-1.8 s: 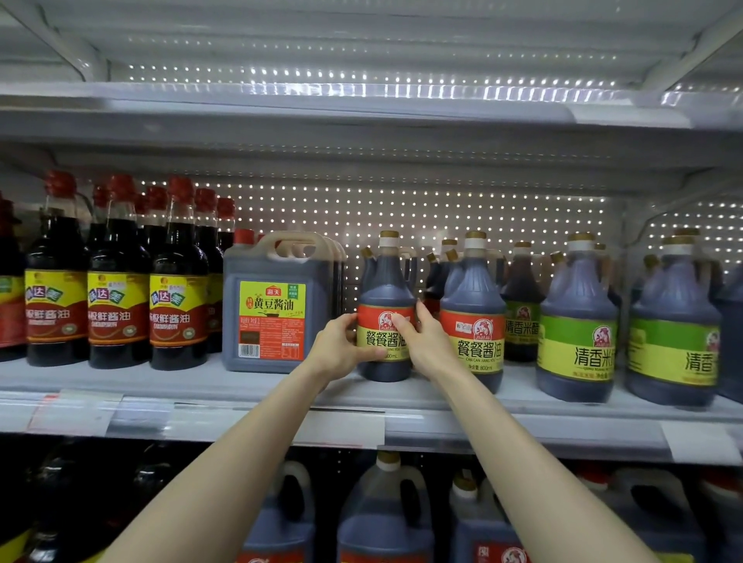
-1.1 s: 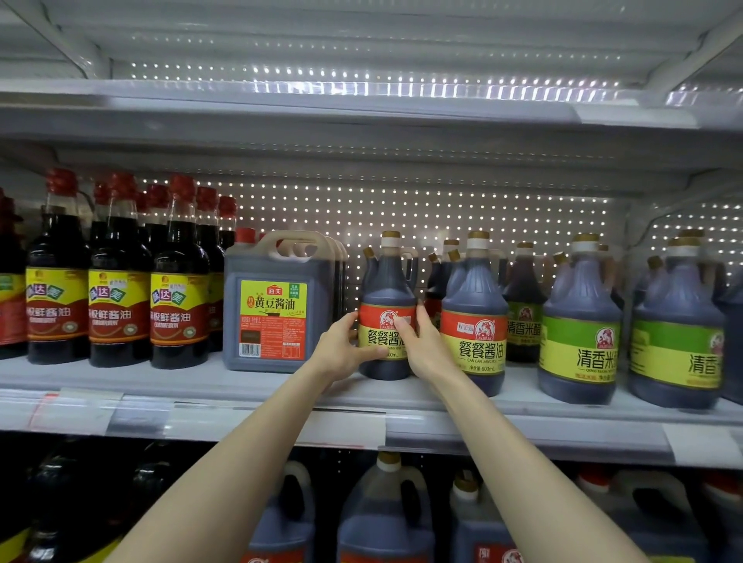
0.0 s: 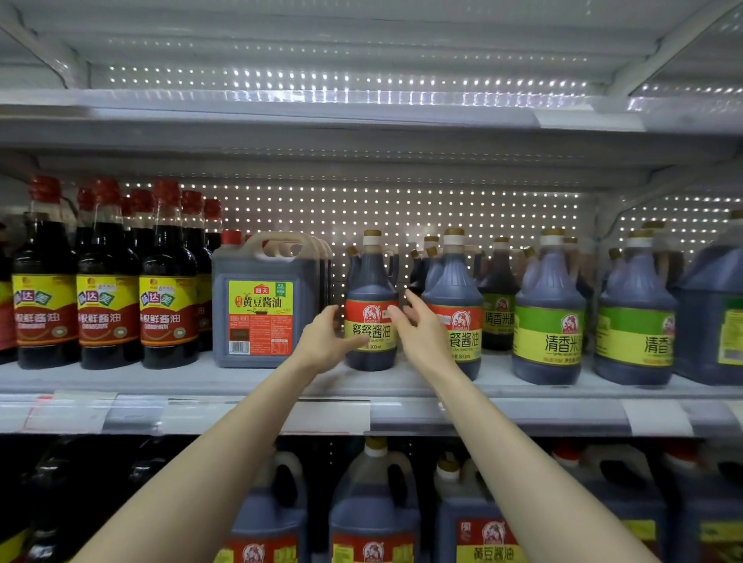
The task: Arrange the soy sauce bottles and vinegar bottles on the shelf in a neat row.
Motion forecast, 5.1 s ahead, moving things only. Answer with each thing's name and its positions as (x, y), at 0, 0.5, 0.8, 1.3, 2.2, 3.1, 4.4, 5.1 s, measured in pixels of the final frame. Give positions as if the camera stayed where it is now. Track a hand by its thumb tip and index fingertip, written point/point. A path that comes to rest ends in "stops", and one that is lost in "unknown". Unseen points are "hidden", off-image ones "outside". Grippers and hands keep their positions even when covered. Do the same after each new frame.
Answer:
left hand: (369, 334)/(343, 303) (433, 346)/(403, 316) (467, 353)/(435, 319) (466, 352)/(437, 327) (456, 344)/(428, 319) stops
right hand: (393, 303)/(406, 284) (469, 308)/(478, 297) (477, 313)/(493, 293) (476, 313)/(480, 293) (467, 313)/(472, 299) stops

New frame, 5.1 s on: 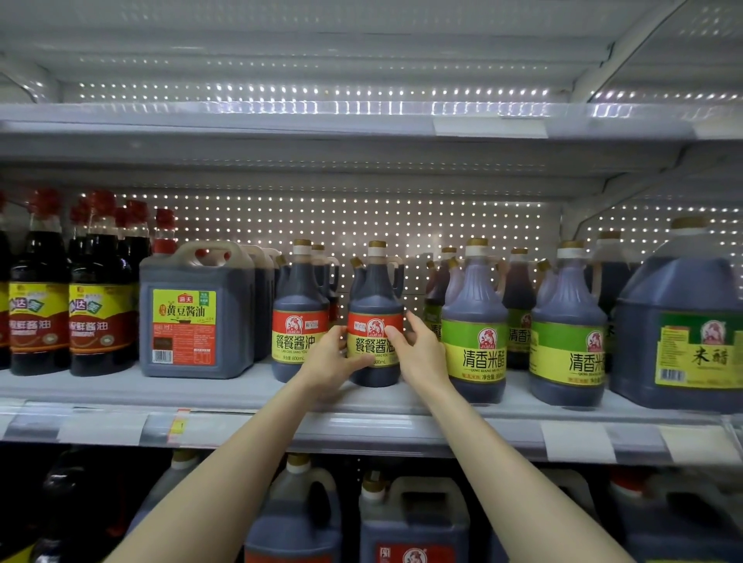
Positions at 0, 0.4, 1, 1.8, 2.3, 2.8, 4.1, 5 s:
small vinegar bottle with green-yellow label: (475, 326) (475, 326) (477, 326) (467, 323) (463, 319) stops
left hand: (374, 355)/(357, 329) (390, 334)/(365, 311) (486, 363)/(451, 329) (475, 359)/(446, 337) (469, 354)/(442, 334) (470, 356)/(446, 337) stops
right hand: (389, 322)/(397, 307) (417, 308)/(424, 294) (492, 326)/(506, 303) (484, 321)/(497, 299) (480, 324)/(489, 306) stops

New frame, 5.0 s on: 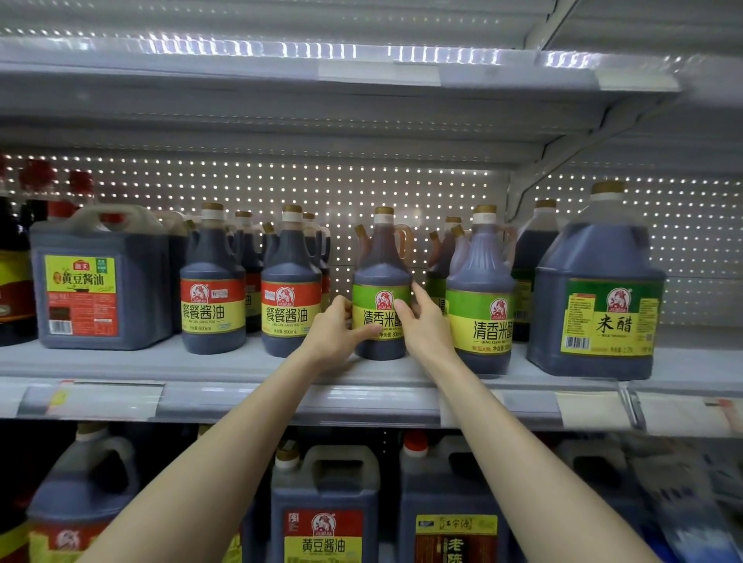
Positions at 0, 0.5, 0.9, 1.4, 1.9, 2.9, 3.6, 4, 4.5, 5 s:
small vinegar bottle with green-yellow label: (481, 296) (481, 296) (481, 296) (482, 295) (472, 293) (467, 293) (467, 292) (467, 292) (459, 290) (459, 290)
left hand: (381, 324)/(362, 309) (378, 298)/(355, 283) (466, 327)/(437, 301) (487, 344)/(455, 323) (474, 338)/(445, 319) (466, 333)/(441, 316) (468, 332)/(446, 315) (469, 333)/(447, 318) (469, 302)/(449, 294) (585, 334)/(545, 296)
right hand: (396, 296)/(411, 277) (415, 288)/(427, 266) (499, 291)/(508, 273) (498, 296)/(504, 278) (493, 293)/(499, 274) (487, 297)/(491, 279) (488, 296)/(493, 278) (488, 297)/(489, 279) (505, 294)/(508, 275) (639, 310)/(662, 289)

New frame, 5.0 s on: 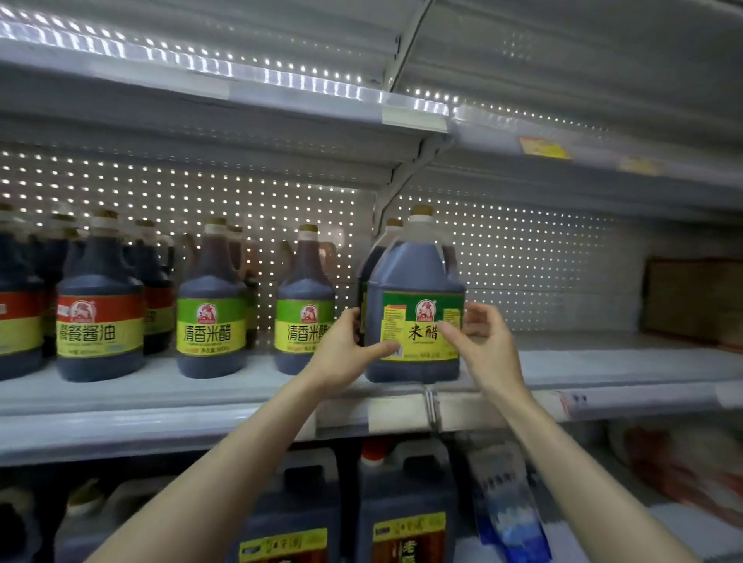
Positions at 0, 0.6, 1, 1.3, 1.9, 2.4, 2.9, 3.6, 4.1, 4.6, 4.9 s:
large rice vinegar jug with green-yellow label: (416, 300) (410, 300) (403, 299) (402, 298) (401, 297) (401, 296) (402, 296) (405, 293) (411, 296) stops
left hand: (397, 343)/(373, 308) (417, 343)/(401, 315) (411, 338)/(396, 313) (410, 336)/(393, 312) (407, 334)/(389, 310) (405, 333)/(374, 304) (404, 332)/(380, 307) (406, 328)/(388, 312) (384, 328)/(359, 309) (13, 409)/outside unknown
right hand: (437, 319)/(458, 301) (449, 320)/(443, 302) (440, 316)/(434, 302) (438, 314)/(434, 301) (436, 311)/(431, 303) (435, 313)/(430, 304) (435, 313)/(428, 306) (438, 314)/(433, 303) (432, 307)/(437, 282) (144, 343)/(166, 306) unknown

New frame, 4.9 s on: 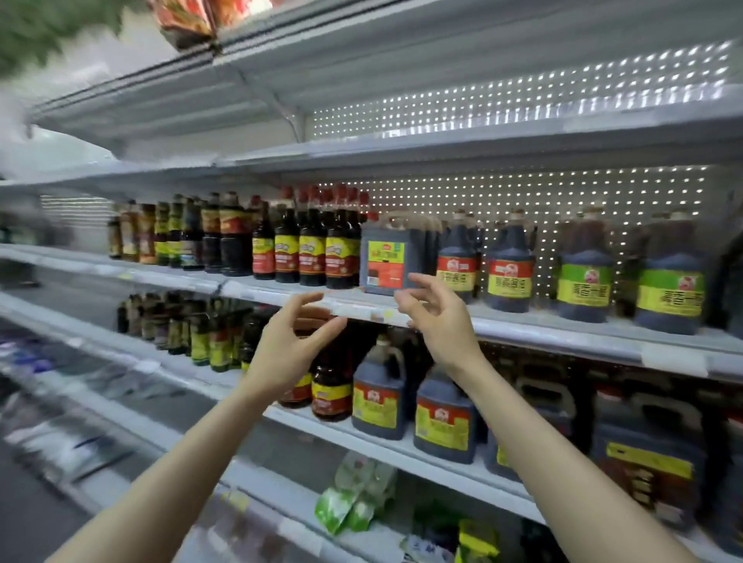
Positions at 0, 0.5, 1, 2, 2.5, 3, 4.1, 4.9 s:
left hand: (344, 318)/(330, 292) (151, 319)/(144, 298) (161, 318)/(159, 304) (218, 353)/(228, 349) (229, 364)/(235, 356) (227, 363)/(242, 358) (226, 365)/(237, 356) (223, 369)/(224, 367)
right hand: (396, 289)/(404, 272) (214, 286)/(226, 272) (196, 298)/(209, 291) (229, 356)/(255, 354) (233, 364)/(253, 355) (232, 363)/(252, 357) (239, 367)/(256, 357) (240, 377)/(243, 374)

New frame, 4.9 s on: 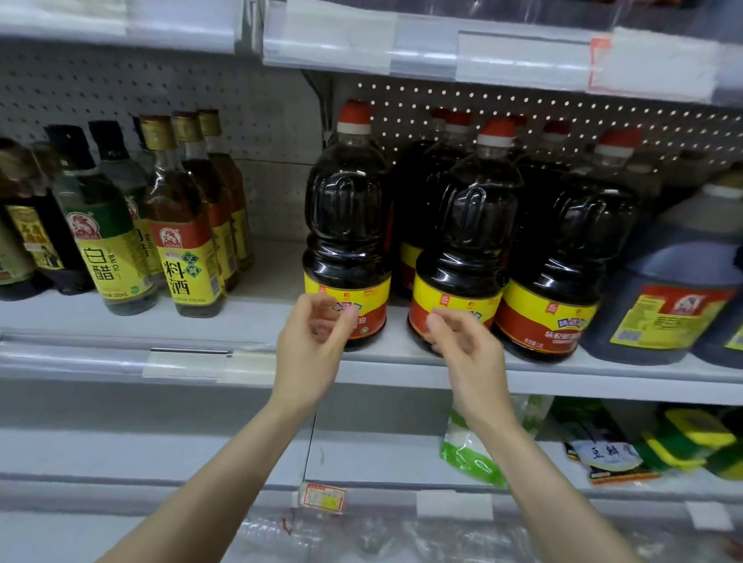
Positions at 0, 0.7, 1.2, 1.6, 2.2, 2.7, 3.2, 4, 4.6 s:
left hand: (353, 306)/(338, 299) (463, 318)/(442, 278) (460, 314)/(437, 277) (455, 315)/(432, 280) (450, 315)/(428, 280) (452, 314)/(427, 279) (453, 318)/(426, 288) (568, 332)/(528, 294) (552, 326)/(532, 290)
right hand: (429, 318)/(426, 309) (486, 303)/(498, 266) (491, 300)/(499, 266) (480, 304)/(488, 272) (483, 301)/(490, 270) (482, 300)/(486, 270) (490, 316)/(493, 288) (585, 315)/(582, 286) (596, 313)/(580, 283)

